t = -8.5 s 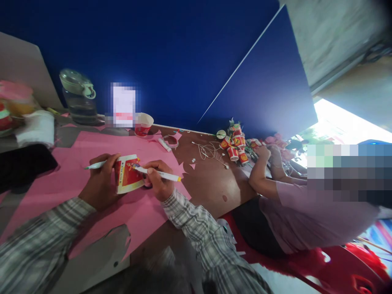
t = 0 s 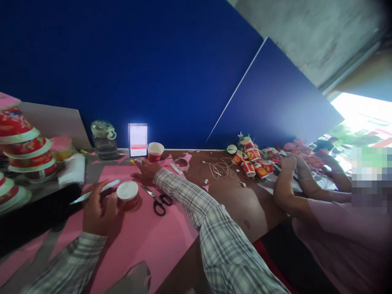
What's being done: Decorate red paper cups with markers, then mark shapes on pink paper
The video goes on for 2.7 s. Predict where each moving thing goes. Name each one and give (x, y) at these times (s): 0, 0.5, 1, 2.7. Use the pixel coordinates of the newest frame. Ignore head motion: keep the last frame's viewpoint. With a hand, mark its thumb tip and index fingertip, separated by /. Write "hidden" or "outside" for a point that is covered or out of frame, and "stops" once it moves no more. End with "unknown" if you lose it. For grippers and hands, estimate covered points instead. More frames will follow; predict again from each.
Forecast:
white marker with yellow cap: (135, 163) (132, 161) hidden (104, 168)
white marker with green tip: (95, 192) (94, 192) (95, 192) (99, 161)

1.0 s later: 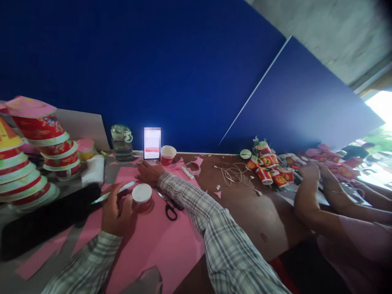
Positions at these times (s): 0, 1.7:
white marker with green tip: (114, 193) (117, 162)

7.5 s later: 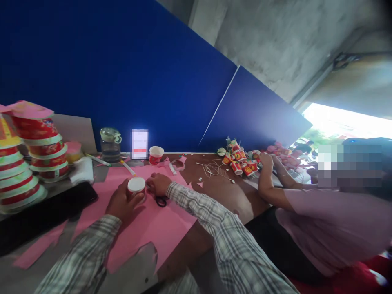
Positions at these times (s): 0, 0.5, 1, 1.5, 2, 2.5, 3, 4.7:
red paper cup: hidden (137, 189) (138, 188) (147, 163) (145, 159) stops
white marker with yellow cap: (127, 167) (127, 167) (127, 167) (127, 167) (127, 167) (123, 163) (124, 166) (176, 180)
large pink paper sheet: (141, 220) (141, 220) (141, 220) (141, 220) (141, 220) (141, 220) (141, 220) (137, 212)
right hand: (147, 190)/(148, 184) (153, 187)/(151, 183) (146, 191)/(149, 169) (146, 168)/(152, 152) (141, 163)/(144, 149) (122, 170)/(121, 166) (129, 173)/(130, 167) (163, 206)/(155, 197)

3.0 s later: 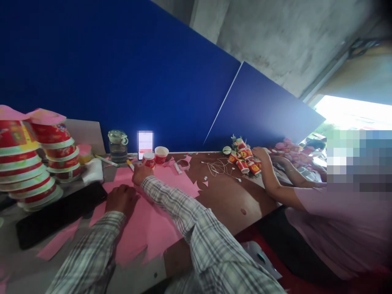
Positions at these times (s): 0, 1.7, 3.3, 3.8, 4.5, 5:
white marker with yellow cap: (131, 166) (181, 179) stops
black-handled scissors: hidden (165, 194) (143, 206) (143, 208) (155, 194) (164, 184)
left hand: (139, 196)/(134, 192) (129, 197)/(131, 190) unknown
right hand: (136, 173)/(136, 167) (169, 204)/(161, 196) (145, 200)/(137, 209) (141, 205)/(134, 211) (157, 192)/(146, 195) (164, 184)/(155, 185)

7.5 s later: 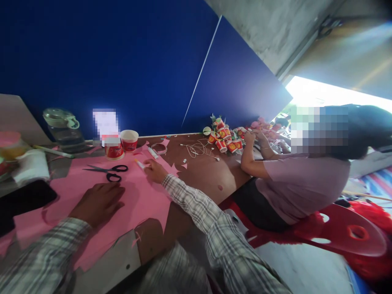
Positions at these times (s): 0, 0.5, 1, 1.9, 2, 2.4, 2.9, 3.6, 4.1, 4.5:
left hand: (121, 204)/(123, 189) (129, 207)/(125, 191) (130, 209)/(128, 191) (138, 207)/(127, 195) (139, 207)/(127, 196) (133, 203)/(129, 190) (131, 203)/(129, 190) (129, 203)/(128, 191) (128, 202)/(126, 193) (126, 201)/(127, 191)
right hand: (145, 170)/(143, 165) (138, 179)/(138, 173) (145, 174)/(143, 170) (142, 190)/(143, 177) (143, 190)/(144, 178) (144, 191)/(145, 177) (144, 191)/(145, 176) (136, 179)/(135, 166) (111, 178)/(110, 171) (111, 178)/(110, 172)

